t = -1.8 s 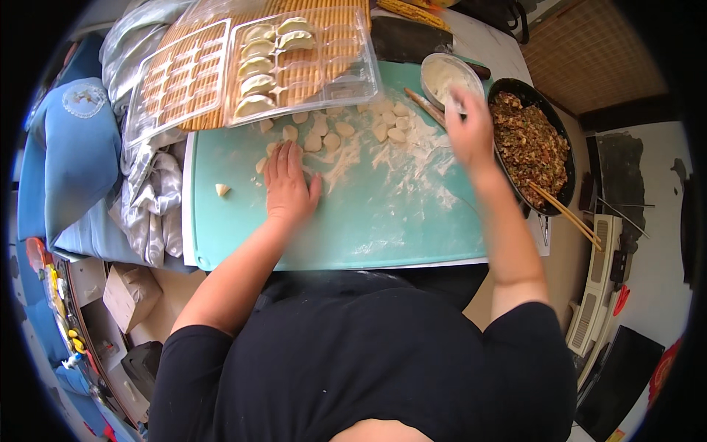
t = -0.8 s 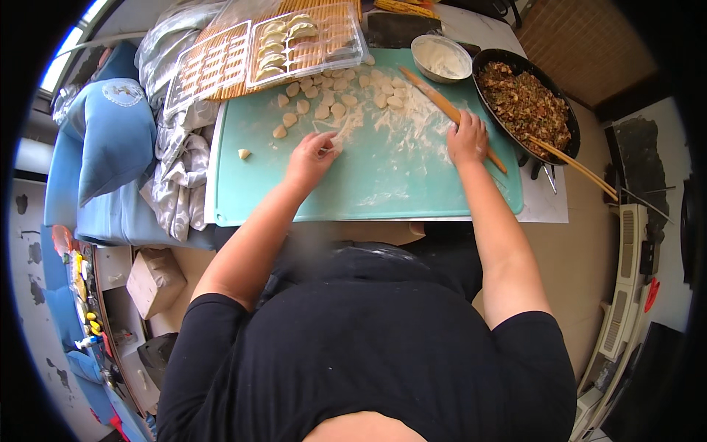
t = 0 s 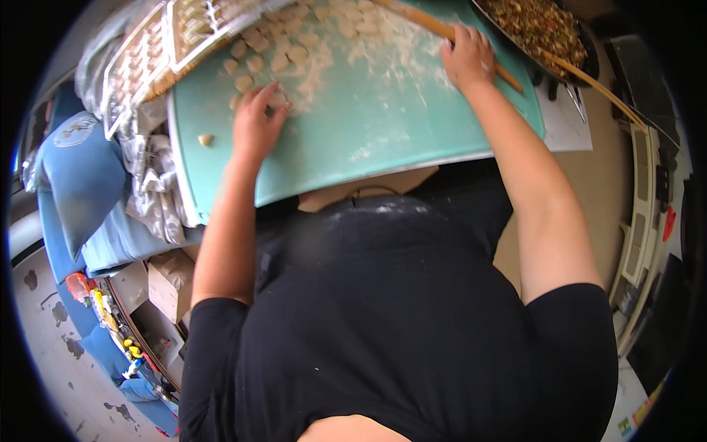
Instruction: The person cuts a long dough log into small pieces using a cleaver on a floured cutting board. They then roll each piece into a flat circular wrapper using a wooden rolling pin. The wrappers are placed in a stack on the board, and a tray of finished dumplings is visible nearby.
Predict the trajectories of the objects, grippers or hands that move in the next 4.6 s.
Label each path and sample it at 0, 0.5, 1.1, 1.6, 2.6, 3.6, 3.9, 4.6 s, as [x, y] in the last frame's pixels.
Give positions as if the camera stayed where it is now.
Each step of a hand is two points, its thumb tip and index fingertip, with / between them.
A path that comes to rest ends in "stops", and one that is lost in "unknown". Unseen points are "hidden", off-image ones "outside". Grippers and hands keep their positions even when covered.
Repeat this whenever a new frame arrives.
dough piece: [276, 103] [290, 108] hidden hidden [236, 93] stops
dough piece: hidden hidden hidden hidden [315, 75] [312, 108] [313, 106] [316, 101]
left hand: [284, 105]/[273, 85] [305, 118]/[305, 101] [316, 83]/[305, 56] [323, 90]/[311, 57] [309, 98]/[300, 77] [318, 116]/[318, 99] [327, 132]/[319, 94] [325, 134]/[304, 92]

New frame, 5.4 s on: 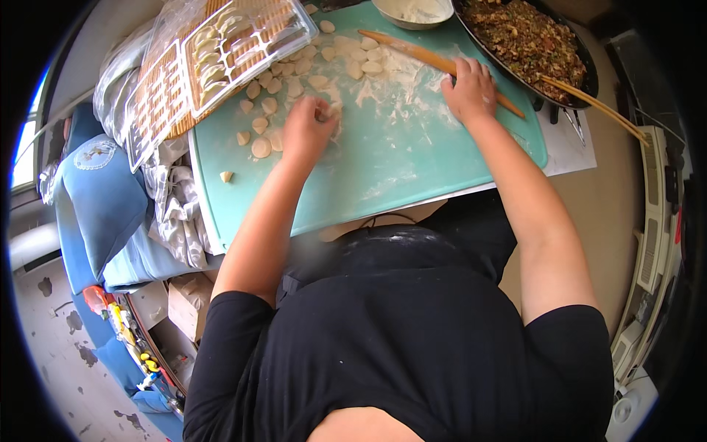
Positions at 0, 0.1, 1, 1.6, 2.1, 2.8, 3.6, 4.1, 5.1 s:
dough piece: [328, 113] [332, 118] [332, 138] hidden hidden [277, 156] stops
left hand: [335, 112]/[324, 102] [338, 121]/[326, 108] [339, 146]/[330, 122] [354, 161]/[339, 120] [307, 127]/[297, 102] [341, 148]/[335, 139] [348, 160]/[341, 142] [366, 187]/[351, 142] [343, 152]/[329, 129]

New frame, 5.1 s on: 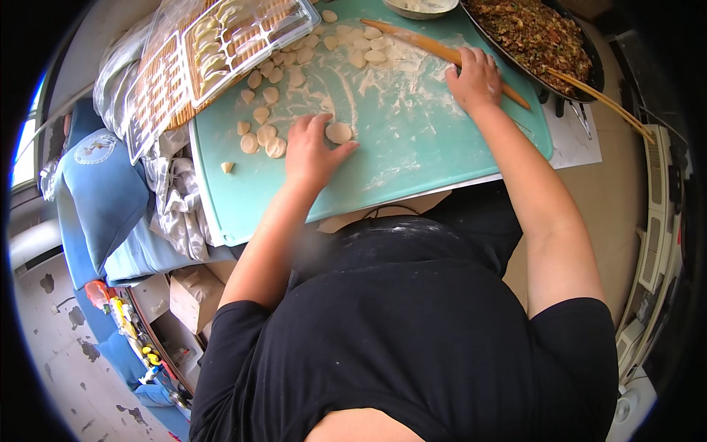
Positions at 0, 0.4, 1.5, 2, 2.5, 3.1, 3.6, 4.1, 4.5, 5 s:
wooden rolling pin: [450, 55] [450, 55] [451, 57] [376, 157] [360, 172] [345, 146] [354, 171] [356, 172] [356, 168] [347, 149]
dough piece: [338, 133] [338, 140] [335, 151] [341, 169] stops
left hand: [344, 142]/[329, 118] [341, 152]/[332, 126] [339, 163]/[337, 145] [300, 174]/[285, 150] [315, 193]/[295, 165] [298, 157]/[268, 137] [310, 186]/[281, 160] [307, 191]/[278, 169] [302, 185]/[272, 163] [290, 161]/[259, 146]
right hand: [453, 65]/[461, 51] [453, 65]/[461, 50] [462, 72]/[464, 52] [404, 164]/[393, 143] [374, 176]/[361, 144] [368, 134]/[354, 104] [376, 154]/[364, 122] [378, 163]/[360, 128] [378, 164]/[360, 130] [367, 131]/[357, 99]

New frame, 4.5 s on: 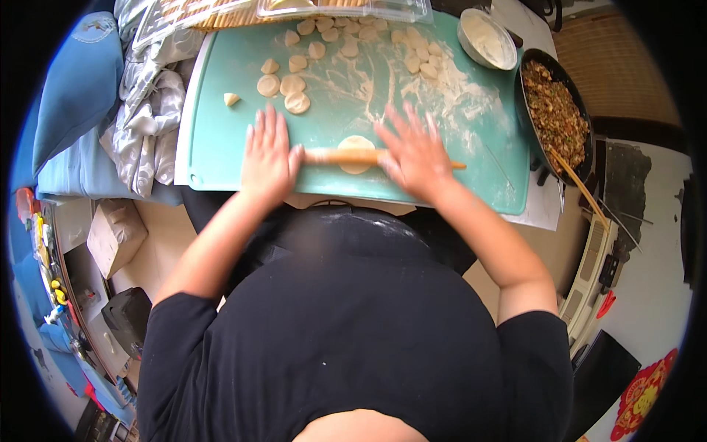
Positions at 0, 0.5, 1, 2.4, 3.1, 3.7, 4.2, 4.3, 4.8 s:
wooden rolling pin: [362, 157] [360, 136] [371, 140] [365, 152] [359, 167] [359, 152] [355, 135] [357, 143] [374, 177]
left hand: [298, 151]/[278, 117] [298, 123]/[273, 93] [354, 191]/[371, 165] [327, 151]/[320, 109] [319, 168]/[316, 129] [312, 147]/[300, 110] [308, 118]/[296, 83] [315, 130]/[305, 96] [347, 143]/[345, 135]
right hand: [383, 162]/[381, 125] [387, 128]/[391, 96] [416, 163]/[414, 140] [385, 160]/[395, 140] [398, 172]/[395, 138] [394, 153]/[395, 120] [395, 129]/[398, 97] [398, 145]/[403, 113] [419, 185]/[415, 169]

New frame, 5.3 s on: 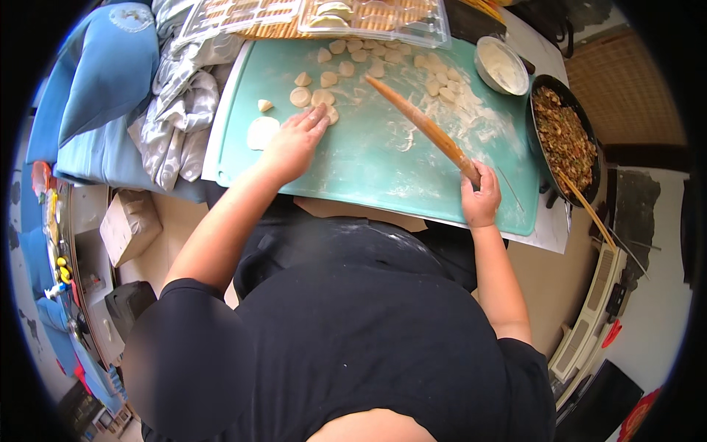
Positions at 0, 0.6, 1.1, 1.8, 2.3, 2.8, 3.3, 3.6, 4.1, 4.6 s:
wooden rolling pin: [429, 128] [392, 156] [388, 143] [406, 179] [404, 187] [393, 176] [389, 178] [391, 180] [388, 184] [390, 161]
dough piece: [329, 115] [381, 159] [381, 159] [395, 144] [392, 168] stops
left hand: [308, 140]/[322, 115] [347, 145]/[349, 115] [347, 124]/[342, 94] [389, 144]/[392, 139] [369, 176]/[384, 167] [352, 164]/[353, 130] [345, 165]/[342, 133] [350, 171]/[348, 136] [343, 173]/[339, 138] [349, 127]/[331, 92]
right hand: [465, 178]/[472, 161] [419, 168]/[428, 150] [422, 141]/[429, 117] [433, 193]/[436, 176] [427, 198]/[426, 180] [414, 191]/[421, 161] [416, 197]/[416, 163] [423, 196]/[423, 164] [418, 197]/[419, 163] [425, 162]/[430, 131]

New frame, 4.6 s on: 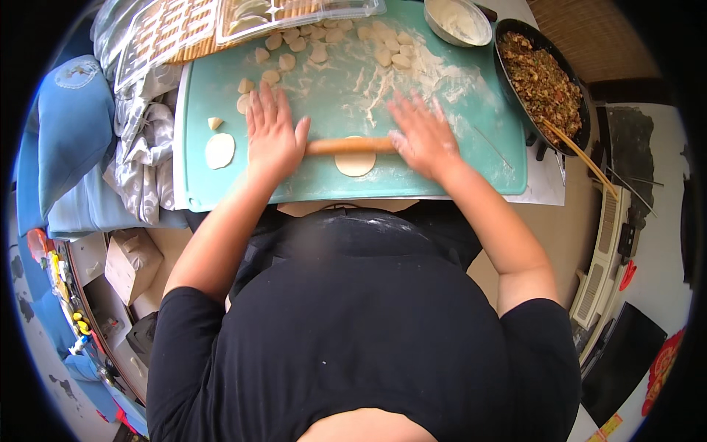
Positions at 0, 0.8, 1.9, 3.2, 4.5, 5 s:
wooden rolling pin: [356, 145] [356, 145] [361, 180] [372, 176] [372, 127] [406, 93]
dough piece: [269, 100] [269, 100] [269, 100] [269, 100] [269, 100] [361, 116]
dough piece: [355, 158] [355, 158] [355, 158] [353, 162] [226, 143] [226, 143]
left hand: [304, 120]/[278, 89] [304, 125]/[284, 93] [313, 181]/[301, 146] [349, 158]/[343, 150] [320, 147]/[324, 119] [356, 122]/[357, 113]
right hand: [393, 138]/[392, 104] [394, 137]/[390, 102] [402, 201]/[391, 168] [412, 179]/[404, 161] [424, 153]/[427, 132] [440, 136]/[450, 122]

